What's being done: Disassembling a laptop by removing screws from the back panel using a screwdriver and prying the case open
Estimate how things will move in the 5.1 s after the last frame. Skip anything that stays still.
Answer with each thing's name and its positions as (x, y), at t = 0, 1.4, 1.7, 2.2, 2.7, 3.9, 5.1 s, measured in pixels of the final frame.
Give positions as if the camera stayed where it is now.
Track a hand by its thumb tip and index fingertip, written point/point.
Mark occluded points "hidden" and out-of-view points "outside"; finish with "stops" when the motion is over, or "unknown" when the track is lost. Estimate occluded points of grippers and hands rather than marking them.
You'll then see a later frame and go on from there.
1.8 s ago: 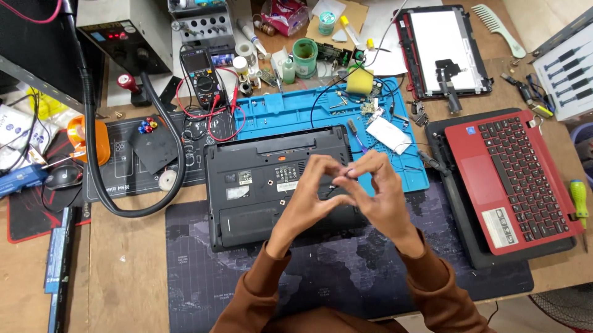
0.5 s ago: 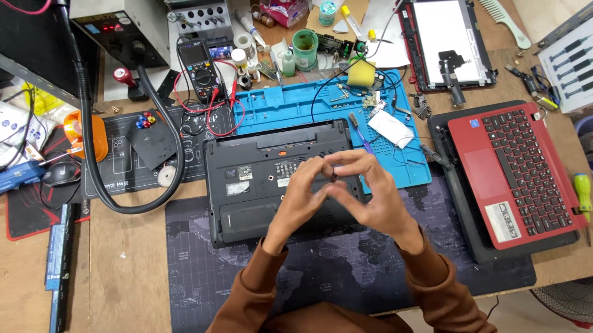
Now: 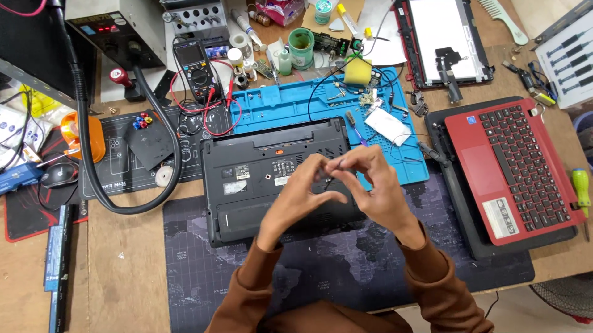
thin black screwdriver with blue cap: (331, 179) (413, 145) (390, 144) (354, 185) (353, 210) (295, 133) (191, 113)
left hand: (346, 199)/(330, 172) (309, 89)/(300, 92) (295, 88)/(284, 101) (225, 177)/(193, 171) (221, 147)/(198, 141) (215, 133)/(212, 121) (215, 145)/(210, 135)
right hand: (336, 175)/(344, 167) (423, 140)/(453, 122) (392, 154)/(389, 136) (341, 188)/(357, 176) (335, 210)/(350, 196) (301, 129)/(292, 121) (186, 113)/(192, 92)

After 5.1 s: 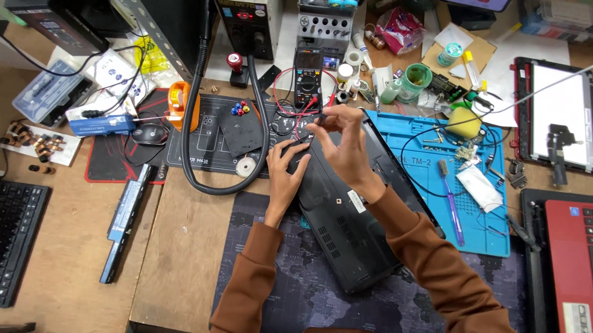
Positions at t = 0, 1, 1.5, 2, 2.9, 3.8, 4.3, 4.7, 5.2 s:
thin black screwdriver with blue cap: (317, 128) (313, 123) (312, 123) (312, 126) (317, 130) (409, 145) (427, 193) (434, 193) (434, 192)
left hand: (308, 157)/(308, 146) (308, 156)/(308, 146) (309, 157)/(299, 137) (310, 156)/(307, 146) (310, 158)/(307, 147) (346, 156)/(353, 149) (406, 125)/(410, 121) (406, 125)/(408, 124) (411, 124)/(417, 122)
right hand: (310, 125)/(329, 110) (308, 116)/(321, 106) (300, 123)/(313, 108) (306, 123)/(315, 111) (308, 129)/(313, 118) (430, 143)/(464, 139) (455, 183)/(479, 177) stops

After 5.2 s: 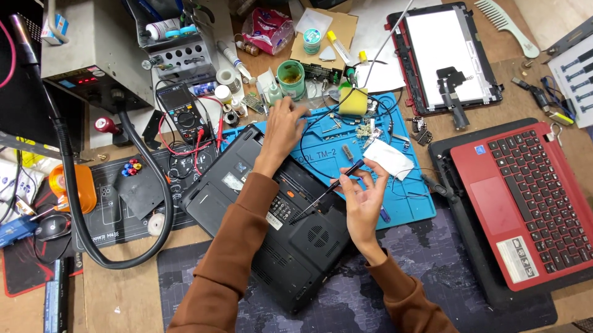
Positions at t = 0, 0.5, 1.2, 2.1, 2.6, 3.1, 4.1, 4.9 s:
thin black screwdriver with blue cap: (329, 190) (329, 191) (329, 191) (327, 189) (266, 209) (223, 240) (209, 242) (219, 241)
left hand: (304, 121)/(307, 119) (305, 120)/(305, 124) (292, 113)/(292, 124) (251, 143)/(262, 145) (233, 217)/(232, 195) (227, 238)/(240, 229) (239, 239)/(229, 238) (244, 236)/(233, 231)
right hand: (345, 178)/(366, 160) (345, 179)/(367, 161) (345, 179)/(366, 162) (346, 175)/(370, 159) (270, 210)/(284, 191) (221, 240)/(224, 237) (207, 255)/(211, 242) (218, 244)/(217, 236)

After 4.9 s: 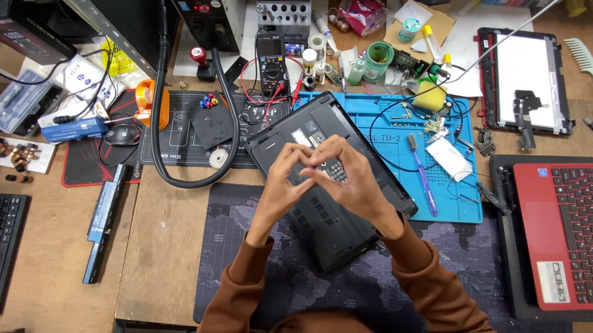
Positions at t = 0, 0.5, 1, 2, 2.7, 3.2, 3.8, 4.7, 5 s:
thin black screwdriver with blue cap: (313, 166) (311, 162) (326, 157) (387, 168) (390, 166) (388, 168) (404, 173) outside outside
left hand: (324, 175)/(314, 169) (317, 173)/(321, 166) (304, 181)/(312, 167) (368, 112)/(374, 108) (367, 96)/(373, 99) (360, 103)/(368, 104) (359, 140)/(355, 118) (297, 122)/(294, 107) (298, 122)/(292, 105)
right hand: (309, 171)/(315, 161) (314, 164)/(310, 154) (332, 154)/(340, 131) (400, 149)/(422, 138) (401, 150)/(422, 139) (399, 152)/(421, 140) (403, 141)/(402, 130) outside outside

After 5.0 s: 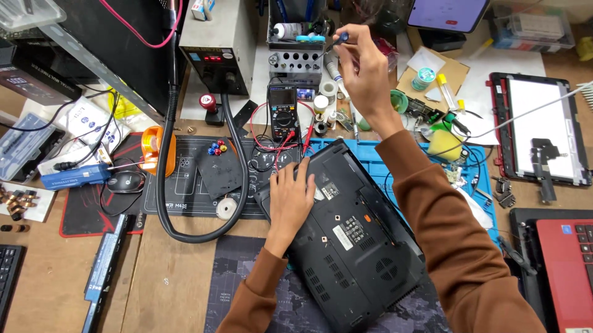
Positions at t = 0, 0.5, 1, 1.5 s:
thin black screwdriver with blue cap: (334, 43) (320, 38) (312, 55) hidden
right hand: (336, 46)/(338, 36) (322, 44)/(321, 35) (315, 59)/(315, 53) (291, 85)/(296, 60)

